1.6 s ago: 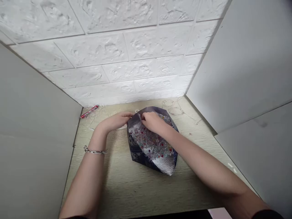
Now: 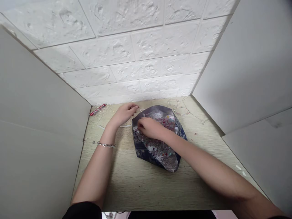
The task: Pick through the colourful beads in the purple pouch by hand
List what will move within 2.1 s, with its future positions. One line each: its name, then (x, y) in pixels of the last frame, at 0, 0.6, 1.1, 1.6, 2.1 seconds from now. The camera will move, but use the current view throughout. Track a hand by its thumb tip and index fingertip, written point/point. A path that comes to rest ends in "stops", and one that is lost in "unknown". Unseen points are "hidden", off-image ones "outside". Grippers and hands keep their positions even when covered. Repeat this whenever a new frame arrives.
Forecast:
left hand: (139, 108)/(140, 109) (159, 117)/(157, 123) (159, 113)/(158, 118) (159, 112)/(158, 118) (158, 109)/(155, 113)
right hand: (140, 127)/(140, 129) (160, 112)/(159, 115) (163, 118)/(162, 121) (169, 113)/(167, 116) (163, 120)/(160, 121)

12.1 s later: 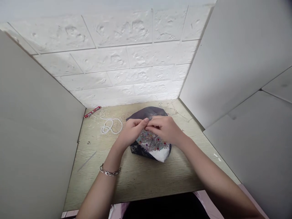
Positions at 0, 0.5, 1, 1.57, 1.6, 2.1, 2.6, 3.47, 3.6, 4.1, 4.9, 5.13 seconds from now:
left hand: (148, 121)/(143, 133) (139, 114)/(141, 119) (129, 116)/(134, 119) (136, 129)/(140, 130) (136, 129)/(140, 130) (140, 130)/(141, 133) (141, 130)/(142, 133) (144, 131)/(144, 134) stops
right hand: (148, 127)/(147, 131) (164, 117)/(160, 116) (166, 125)/(161, 129) (169, 127)/(168, 131) (169, 127)/(168, 131) (163, 125)/(162, 127) (158, 118)/(160, 121) (169, 129)/(166, 128) (169, 129)/(167, 128) (169, 129)/(167, 129) (170, 130)/(168, 132) (171, 131)/(169, 132)

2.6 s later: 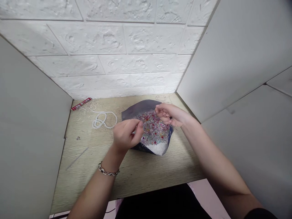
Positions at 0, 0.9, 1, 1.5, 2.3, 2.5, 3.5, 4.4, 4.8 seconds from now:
right hand: (157, 111)/(159, 115) (167, 123)/(163, 122) (166, 123)/(164, 122) (167, 124)/(165, 124) (168, 125)/(166, 126) (168, 125)/(166, 127) (168, 124)/(167, 127) (162, 127)/(162, 128) (175, 104)/(176, 103)

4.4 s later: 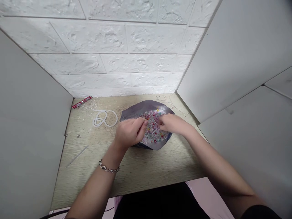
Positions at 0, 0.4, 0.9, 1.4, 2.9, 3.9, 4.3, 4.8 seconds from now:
right hand: (162, 126)/(162, 127) (176, 104)/(176, 103) (166, 107)/(164, 99) (167, 111)/(164, 103) (164, 106)/(166, 107) (162, 118)/(160, 117) (163, 118)/(161, 118) (157, 110)/(157, 113)

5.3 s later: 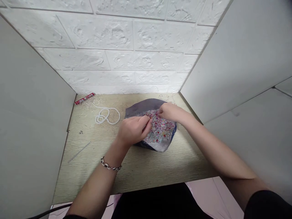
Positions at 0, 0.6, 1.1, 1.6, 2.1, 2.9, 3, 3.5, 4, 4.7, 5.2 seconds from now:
left hand: (149, 122)/(146, 125) (149, 122)/(146, 125) (149, 122)/(145, 125) (150, 122)/(145, 125) (149, 122)/(145, 125) (150, 122)/(146, 124) (150, 122)/(146, 124) (142, 115)/(139, 119) (138, 114)/(136, 118) stops
right hand: (160, 115)/(162, 117) (166, 119)/(162, 117) (167, 119)/(165, 119) (164, 120)/(164, 120) (156, 117)/(161, 121) (168, 120)/(164, 120) (169, 121)/(165, 121) (162, 113)/(160, 116) (160, 102)/(156, 109) (149, 130)/(147, 133) unknown

